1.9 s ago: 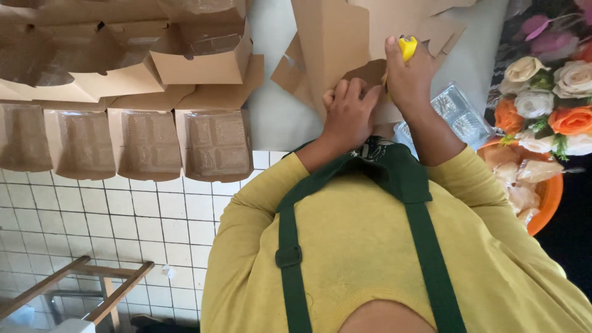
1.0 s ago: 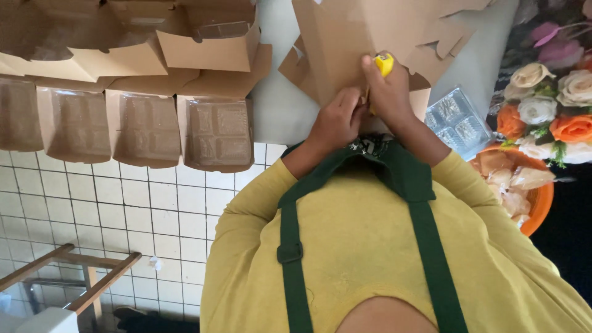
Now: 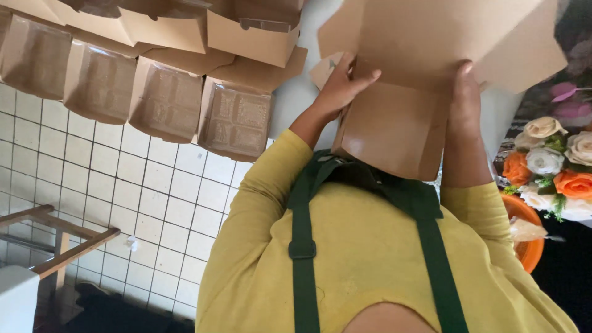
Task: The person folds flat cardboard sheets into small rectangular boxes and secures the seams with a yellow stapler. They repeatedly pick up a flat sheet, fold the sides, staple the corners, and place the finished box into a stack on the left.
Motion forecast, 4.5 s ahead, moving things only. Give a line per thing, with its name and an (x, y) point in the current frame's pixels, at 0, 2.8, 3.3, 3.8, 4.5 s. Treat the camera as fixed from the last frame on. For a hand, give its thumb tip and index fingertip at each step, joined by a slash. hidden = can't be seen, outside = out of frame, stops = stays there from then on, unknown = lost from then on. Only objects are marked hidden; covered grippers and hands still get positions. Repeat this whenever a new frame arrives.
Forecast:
yellow stapler: hidden (338, 55) (342, 70) (344, 41) (317, 125)
brown cardboard box: (398, 111) hidden (539, 189) (534, 193) (415, 135)
stack of flat cardboard sheets: hidden (412, 64) (420, 60) (441, 46) (466, 75)
left hand: (374, 66)/(358, 51) (339, 70)/(317, 63) (345, 83)/(332, 73) (356, 61)/(339, 52) (327, 138)/(318, 127)

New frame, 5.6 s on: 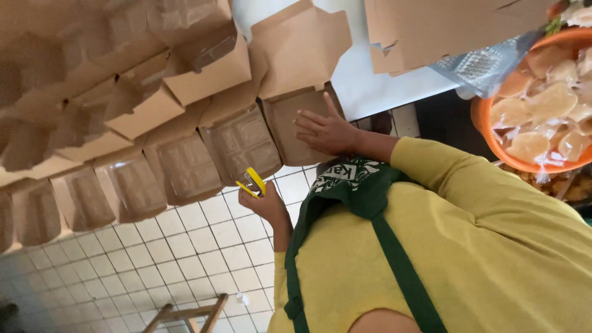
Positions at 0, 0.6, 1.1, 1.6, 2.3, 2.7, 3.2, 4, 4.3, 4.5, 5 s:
yellow stapler: (252, 183) (459, 97) (457, 101) (395, 68) (395, 68) (395, 68) (395, 68) hidden hidden hidden (408, 44)
brown cardboard box: (301, 102) (264, 137) stops
brown cardboard box: (453, 26) (453, 26) (401, 25) (296, 74) (309, 113) (317, 123) (325, 118) (359, 82) (365, 81) (371, 75) (364, 77)
left hand: (270, 181)/(249, 179) (401, 89)/(394, 78) (321, 58)/(319, 55) (267, 95)/(268, 93) (298, 73)/(289, 74) (303, 77)/(293, 73) (313, 85)/(308, 81) (353, 91)/(349, 86) (365, 89)/(367, 83) (365, 86)/(367, 82) (359, 85)/(351, 56)
right hand: (309, 146)/(298, 135) (446, 90)/(439, 68) (446, 95)/(430, 86) (381, 51)/(391, 18) (349, 89)/(332, 65) (341, 83)/(341, 81) (346, 91)/(342, 93) (379, 47)/(384, 32) (386, 44)/(386, 40) (383, 56)/(380, 51) (404, 59)/(413, 31)

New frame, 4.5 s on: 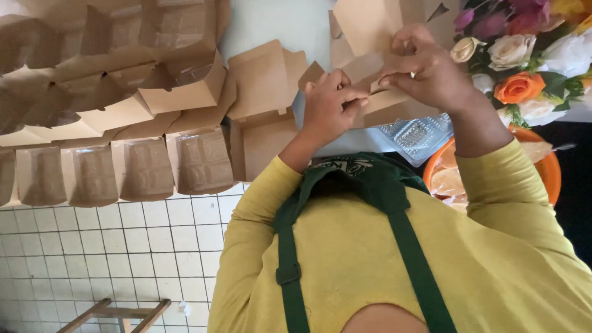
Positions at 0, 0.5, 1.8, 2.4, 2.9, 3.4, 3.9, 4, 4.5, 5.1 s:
yellow stapler: hidden (412, 82) (418, 54) (400, 74) (408, 80) stops
brown cardboard box: (375, 69) (370, 71) (373, 92) (362, 86) (330, 73) (355, 65) (328, 94) (324, 96) (327, 102) (340, 99)
left hand: (364, 102)/(367, 98) (359, 99)/(359, 71) (362, 112)/(361, 107) (363, 114)/(360, 112) (266, 108)/(267, 107) (279, 105)/(269, 93) (318, 91)/(305, 86) (308, 87)/(297, 87) (315, 104)/(313, 95) (335, 122)/(333, 113)
right hand: (388, 79)/(386, 73) (405, 94)/(419, 71) (402, 49)/(406, 56) (393, 73)/(398, 65) (394, 81)/(401, 60) (349, 108)/(349, 75) (332, 125)/(333, 99) (334, 113)/(333, 102) (345, 97)/(348, 76) (363, 105)/(369, 93)

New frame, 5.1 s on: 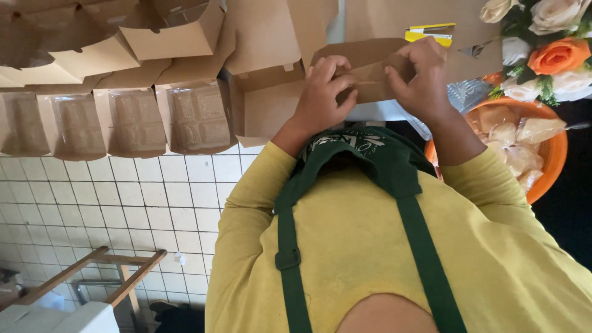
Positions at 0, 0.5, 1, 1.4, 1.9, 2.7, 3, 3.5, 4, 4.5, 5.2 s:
yellow stapler: (429, 36) (417, 37) (414, 35) (426, 30) (391, 43) (458, 46) (496, 57) (340, 146) (253, 195) (379, 95) (448, 105)
brown cardboard box: (363, 69) (370, 65) (365, 57) (370, 56) (371, 60) (372, 57) (380, 32) outside stops
left hand: (353, 95)/(352, 85) (364, 92)/(372, 67) (370, 89)/(381, 71) (368, 92)/(381, 68) (363, 92)/(372, 69) (360, 90)/(369, 78) (369, 77)/(381, 61) (340, 162)/(335, 146) (253, 187)/(247, 180) (365, 93)/(360, 79) (436, 100)/(438, 85)
right hand: (385, 77)/(394, 65) (419, 46)/(427, 18) (402, 28)/(403, 32) (408, 21)/(414, 30) (379, 33)/(384, 34) (509, 24)/(474, 25) (555, 39)/(512, 40) (362, 116)/(341, 128) (299, 185)/(296, 185) (334, 154)/(332, 149) (378, 127)/(382, 119)

